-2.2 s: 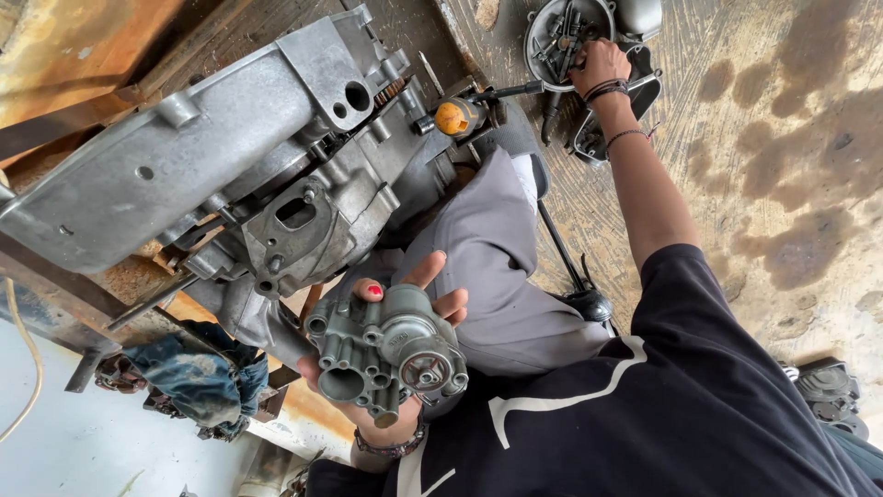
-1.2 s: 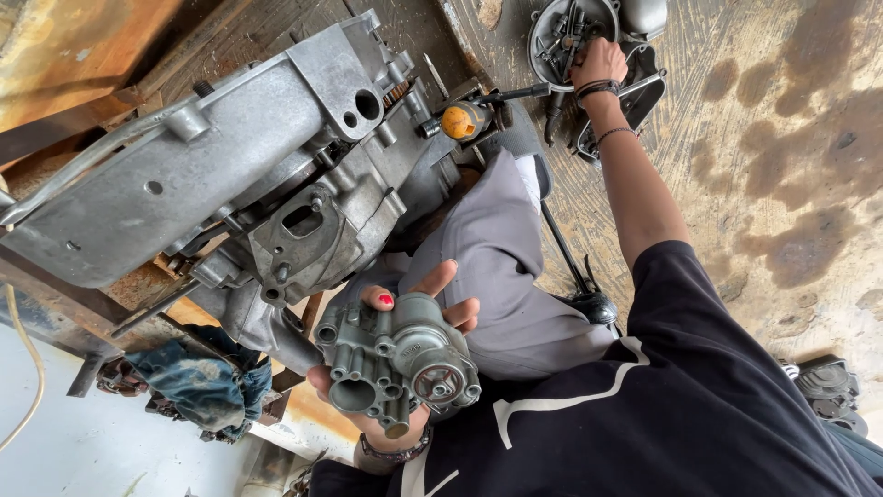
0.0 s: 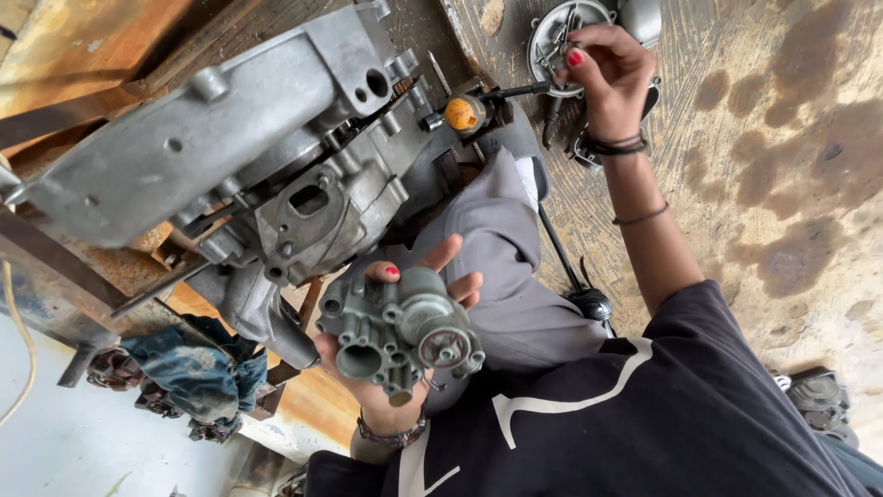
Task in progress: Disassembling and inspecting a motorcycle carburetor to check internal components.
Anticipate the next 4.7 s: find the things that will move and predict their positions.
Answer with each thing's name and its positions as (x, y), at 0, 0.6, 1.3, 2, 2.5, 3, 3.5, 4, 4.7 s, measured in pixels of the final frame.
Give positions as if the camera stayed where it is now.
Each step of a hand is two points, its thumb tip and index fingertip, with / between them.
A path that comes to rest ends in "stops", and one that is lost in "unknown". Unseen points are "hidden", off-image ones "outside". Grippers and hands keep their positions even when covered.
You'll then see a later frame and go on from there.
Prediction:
gray metal carburetor: (397, 331) (388, 365) (398, 387) (380, 394) (384, 382) (371, 393) (382, 322) (381, 335) (398, 329)
small metal screw: (563, 46) (511, 303) (482, 437) (470, 395) (427, 395) (467, 398) (436, 373) (427, 382) (443, 379)
left hand: (321, 339)/(393, 277) (316, 353)/(385, 313) (340, 376)/(375, 359) (321, 386)/(358, 365) (327, 372)/(360, 352) (312, 385)/(350, 368) (336, 340)/(380, 289) (337, 349)/(371, 306) (346, 350)/(387, 287)
right hand: (570, 53)/(574, 39) (522, 307)/(528, 283) (493, 450)/(497, 417) (478, 407)/(487, 386) (436, 396)/(440, 401) (480, 397)/(485, 400) (452, 370)/(447, 381) (442, 372)/(429, 392) (456, 371)/(444, 387)

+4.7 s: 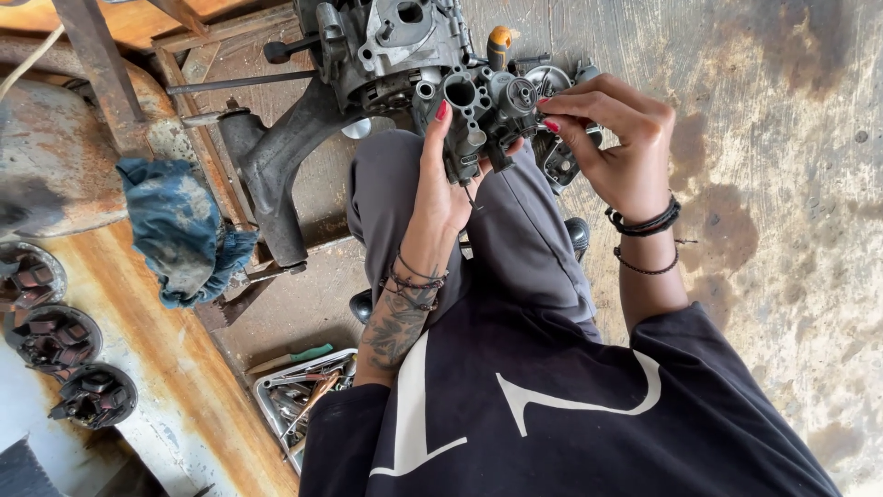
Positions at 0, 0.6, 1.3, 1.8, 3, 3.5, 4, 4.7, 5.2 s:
gray metal carburetor: (483, 116) (484, 136) (486, 147) (486, 146) (487, 151) (475, 126) (479, 121) (480, 133) (477, 138)
orange and gray screwdriver: (499, 48) (499, 48) (499, 48) (499, 48) (499, 48) (499, 48) (498, 28) (749, 97) (671, 135)
small metal screw: (537, 115) (578, 108) (513, 116) (507, 118) (513, 124) hidden hidden hidden hidden
left hand: (444, 109)/(478, 88) (443, 121)/(482, 97) (465, 131)/(487, 102) (469, 132)/(487, 104) (476, 141)/(488, 110) (428, 107)/(480, 76) (437, 103)/(478, 77) (442, 111)/(480, 92) (438, 117)/(477, 96)
right hand: (546, 115)/(545, 104) (584, 106)/(600, 88) (519, 123)/(532, 108) (516, 119)/(526, 116) (520, 132)/(525, 117) (595, 56)/(600, 38) (480, 52)/(497, 19) (744, 114)/(845, 51) (651, 161)/(759, 67)

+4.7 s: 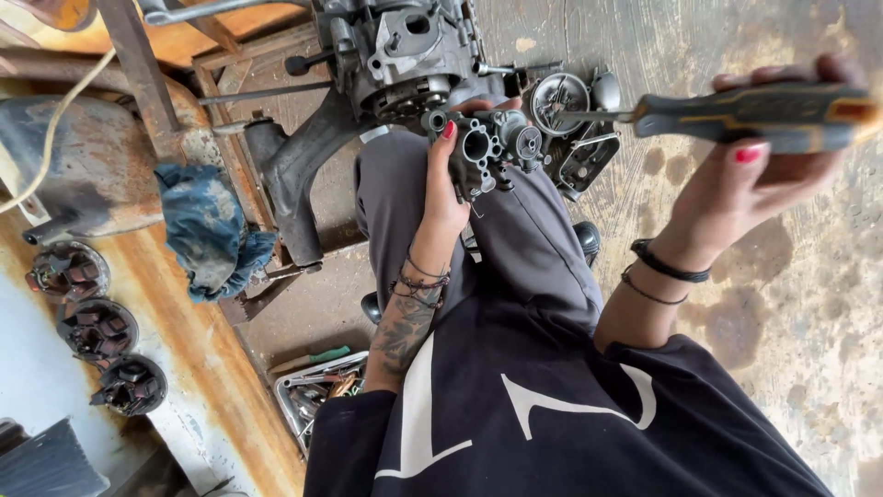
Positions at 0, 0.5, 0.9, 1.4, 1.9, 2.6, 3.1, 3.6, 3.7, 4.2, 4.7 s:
orange and gray screwdriver: (738, 116) (643, 145) (637, 142) (634, 145) (639, 154) (641, 144) (639, 132) (621, 141) (623, 137) (613, 127) (621, 136)
right hand: (742, 132)/(837, 73) (643, 174)/(740, 89) (631, 170)/(726, 86) (628, 173)/(754, 106) (634, 186)/(759, 117) (636, 175)/(756, 104) (621, 161)/(758, 102) (639, 169)/(675, 112) (640, 157)/(679, 105) (663, 161)/(677, 94) (675, 147)/(681, 108)

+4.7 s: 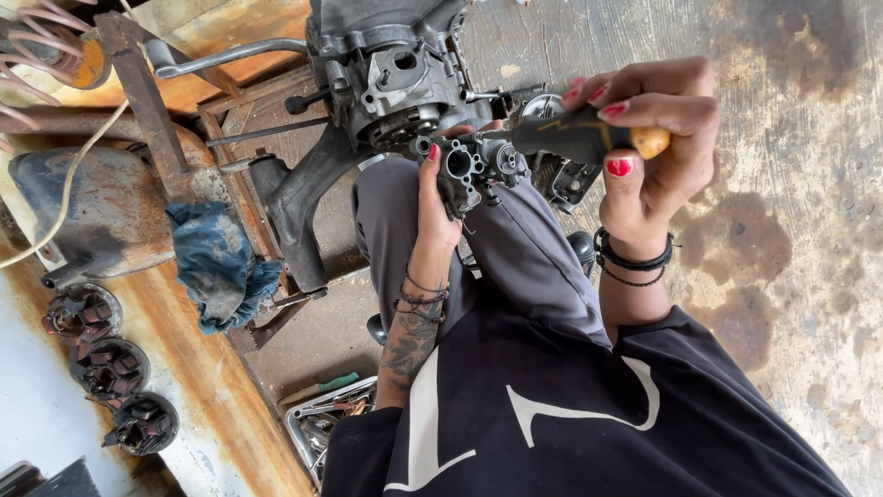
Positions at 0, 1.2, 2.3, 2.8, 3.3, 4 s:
orange and gray screwdriver: (573, 137) (569, 127) (571, 115) (581, 104) (564, 120) (559, 127)
right hand: (619, 141)/(623, 107) (586, 140)/(626, 88) (596, 113)/(600, 61) (632, 81)/(610, 59) (582, 115)/(604, 90) (605, 137)/(603, 76)

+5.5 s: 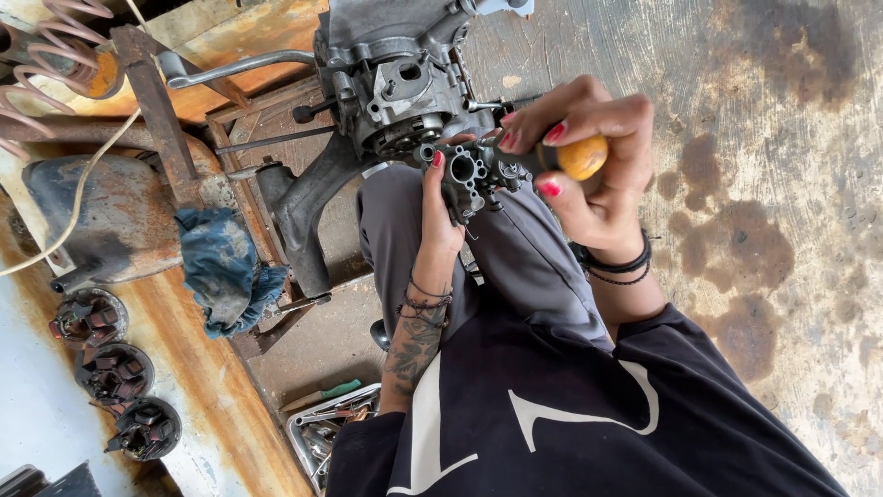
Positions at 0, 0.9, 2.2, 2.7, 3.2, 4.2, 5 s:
orange and gray screwdriver: (552, 152) (550, 135) (611, 143) (602, 145) (596, 151) (581, 162) (579, 121)
right hand: (537, 168)/(564, 130) (568, 143)/(583, 100) (682, 155)/(688, 104) (655, 156)/(669, 119) (652, 169)/(659, 134) (649, 194)/(632, 136) (649, 100)/(582, 110)

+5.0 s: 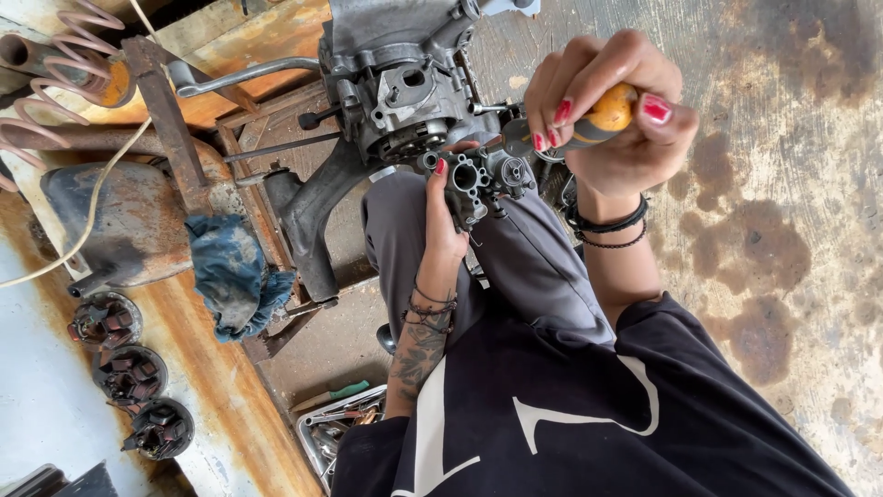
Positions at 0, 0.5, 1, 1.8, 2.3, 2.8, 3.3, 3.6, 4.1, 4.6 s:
orange and gray screwdriver: (573, 121) (550, 119) (550, 133) (547, 131) (548, 142) (580, 133) (578, 130) (551, 153) (561, 140) (555, 133)
right hand: (643, 100)/(576, 110) (564, 136)/(561, 89) (561, 141)/(565, 123) (587, 124)/(552, 99) (525, 154)/(551, 116) (648, 118)/(614, 114) (613, 165)/(616, 89) (599, 171)/(560, 130) (597, 150)/(576, 107) (564, 150)/(600, 94)

